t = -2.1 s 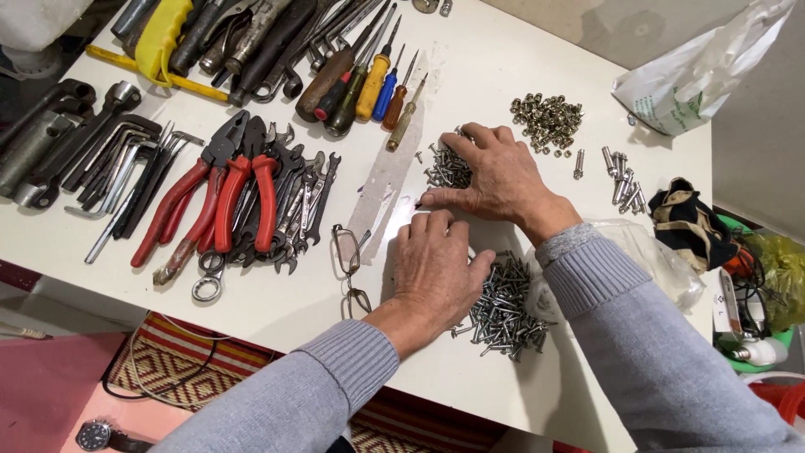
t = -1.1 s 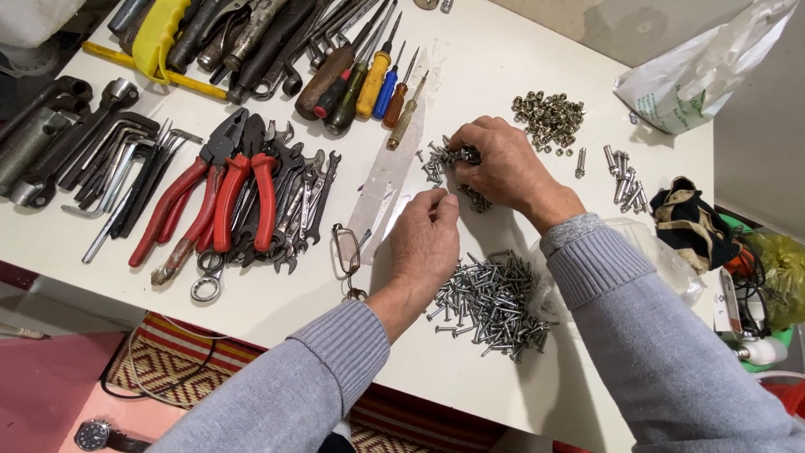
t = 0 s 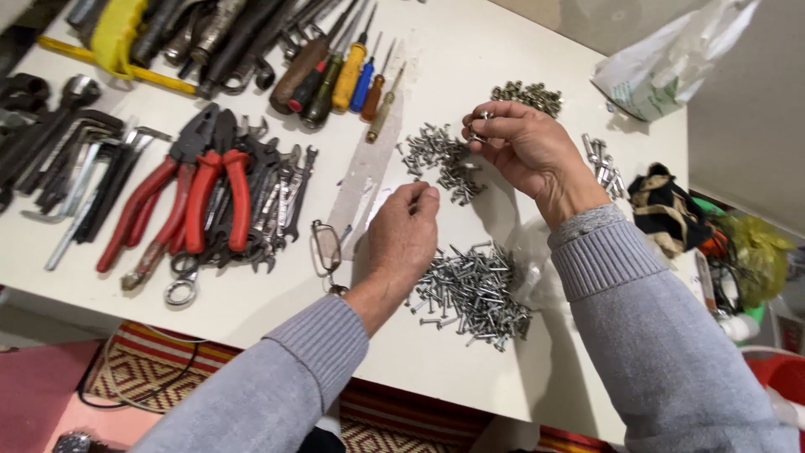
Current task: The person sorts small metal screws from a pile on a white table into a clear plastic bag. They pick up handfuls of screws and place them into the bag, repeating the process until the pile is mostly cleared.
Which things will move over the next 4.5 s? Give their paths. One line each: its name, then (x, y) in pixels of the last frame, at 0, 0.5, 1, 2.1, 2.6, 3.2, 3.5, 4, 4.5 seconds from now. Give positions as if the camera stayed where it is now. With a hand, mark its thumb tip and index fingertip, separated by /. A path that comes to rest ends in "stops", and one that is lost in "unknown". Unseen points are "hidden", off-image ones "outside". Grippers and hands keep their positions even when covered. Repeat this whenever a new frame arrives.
clear plastic bag: (538, 264) (538, 264) (564, 256) (594, 249) (528, 246) (511, 258) (504, 253) (512, 252) (525, 267)
handful of small screws: (477, 127) (597, 177) (565, 242) hidden hidden hidden hidden hidden hidden
left hand: (438, 188)/(427, 188) (575, 267)/(513, 226) (525, 264)/(516, 262) (514, 235)/(515, 210) (469, 238)/(484, 224) (468, 279)/(463, 236) (467, 280)/(471, 244) (461, 266)/(471, 240) (478, 241)/(469, 240)
right hand: (474, 128)/(479, 113) (598, 181)/(603, 161) (572, 249)/(561, 224) (551, 296)/(542, 285) (522, 282)/(550, 206) (512, 291)/(508, 230) (510, 303)/(499, 290) (520, 282)/(508, 268) (486, 188)/(494, 158)

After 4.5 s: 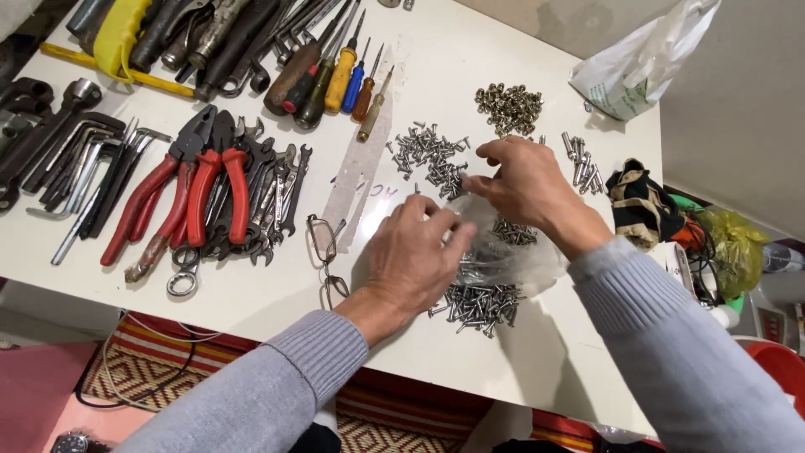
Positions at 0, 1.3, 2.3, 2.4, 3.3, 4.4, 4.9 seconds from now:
handful of small screws: hidden (443, 153) (460, 153) (468, 149) hidden hidden hidden
handful of small screws: hidden hidden hidden hidden hidden (451, 172) (488, 168)
left hand: (465, 227)/(457, 229) (472, 250)/(461, 225) (463, 252)/(467, 227) stops
right hand: (472, 181)/(480, 153) (431, 175)/(431, 146) (457, 145)/(462, 138) (470, 148)/(474, 141) (439, 211)/(447, 152) (448, 176)/(447, 163) (484, 182)/(485, 163)

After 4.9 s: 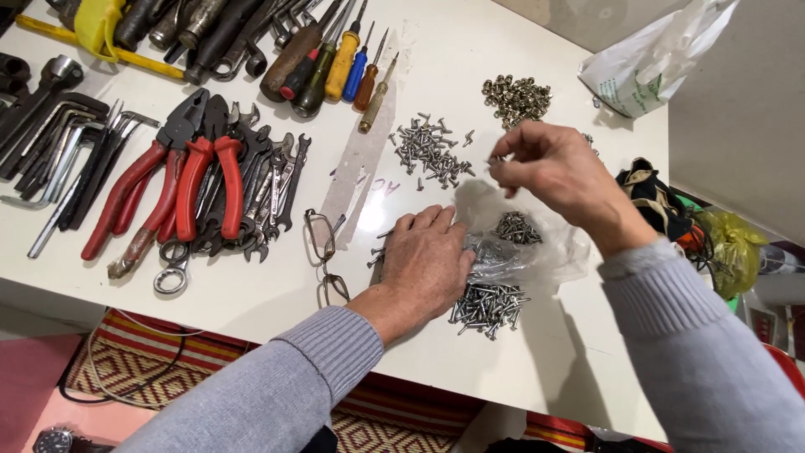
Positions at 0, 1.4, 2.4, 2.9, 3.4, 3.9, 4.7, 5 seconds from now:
clear plastic bag: (519, 245) (491, 251) (498, 244) (518, 248) (504, 251) (500, 255) (507, 247) (516, 245)
handful of small screws: hidden (416, 141) (447, 137) (510, 202) hidden hidden hidden hidden
handful of small screws: hidden hidden hidden hidden hidden (445, 162) (456, 163) (495, 167)
left hand: (470, 254)/(461, 228) (465, 258)/(454, 249) (470, 256)/(460, 234) (467, 255)/(459, 235) (469, 255)/(459, 236) (467, 257)/(454, 248) (470, 257)/(460, 235) (467, 254)/(461, 236)
right hand: (494, 177)/(495, 158) (399, 156)/(406, 124) (442, 127)/(442, 117) (505, 203)/(498, 193) (503, 212)/(498, 205) (412, 192)/(447, 144) (458, 161)/(459, 150) (492, 161)/(496, 153)

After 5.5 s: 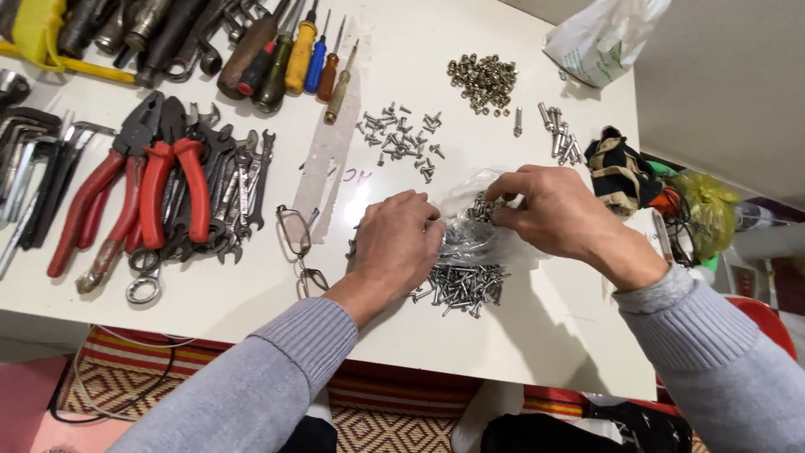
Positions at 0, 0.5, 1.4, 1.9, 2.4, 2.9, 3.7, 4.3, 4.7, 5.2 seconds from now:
clear plastic bag: (484, 228) (483, 231) (484, 224) (482, 234) (479, 227) (478, 226) (490, 225) (480, 229) (474, 232) (469, 234)
handful of small screws: hidden hidden hidden hidden (431, 130) (425, 139) (452, 131) hidden hidden hidden
right hand: (498, 214)/(488, 198) (434, 140)/(428, 125) (449, 132)/(438, 127) (426, 171)/(427, 158) (394, 172)/(442, 108) (418, 158)/(420, 134) (453, 139)/(452, 123) (476, 179)/(469, 172) (419, 170)/(420, 158) (373, 161)/(411, 111)

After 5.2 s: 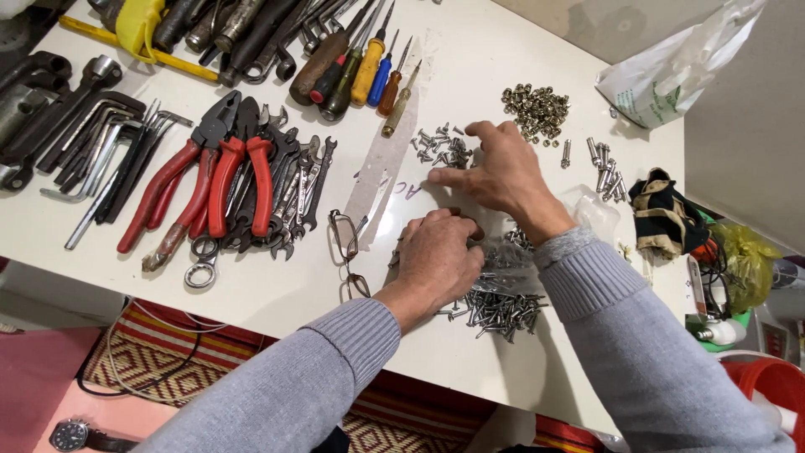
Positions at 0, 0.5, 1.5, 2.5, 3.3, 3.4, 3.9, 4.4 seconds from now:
clear plastic bag: (513, 260) (512, 261) (530, 257) (518, 253) (532, 255) (530, 256) (522, 250) (523, 252)
handful of small screws: (458, 154) (459, 155) (531, 221) hidden hidden hidden hidden hidden
handful of small screws: hidden hidden hidden (458, 166) (517, 189) (526, 218) hidden hidden
right hand: (428, 179)/(469, 135) (450, 170)/(456, 152) (532, 235)/(527, 222) (458, 182)/(459, 167) (512, 201)/(515, 196) (522, 226)/(524, 220) (548, 230)/(540, 217) (555, 214)/(565, 185)

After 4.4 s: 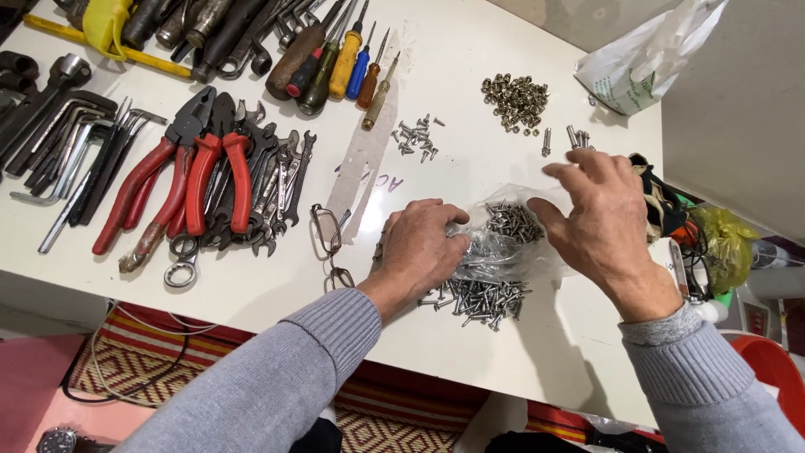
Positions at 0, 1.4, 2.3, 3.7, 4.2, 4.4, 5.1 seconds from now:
clear plastic bag: (507, 239) (531, 230) (498, 176) (489, 211) (491, 212) (498, 196) (463, 165)
left hand: (464, 240)/(464, 218) (525, 246)/(510, 213) (462, 189)/(457, 189) (453, 248)/(451, 263) (458, 247)/(453, 264) (464, 235)/(463, 244) (418, 149)/(425, 157)
right hand: (538, 200)/(546, 171) (555, 215)/(552, 210) (470, 229)/(502, 206) (512, 244)/(498, 233) (515, 258)/(505, 249) (514, 240)/(506, 237) (487, 224)/(497, 184)

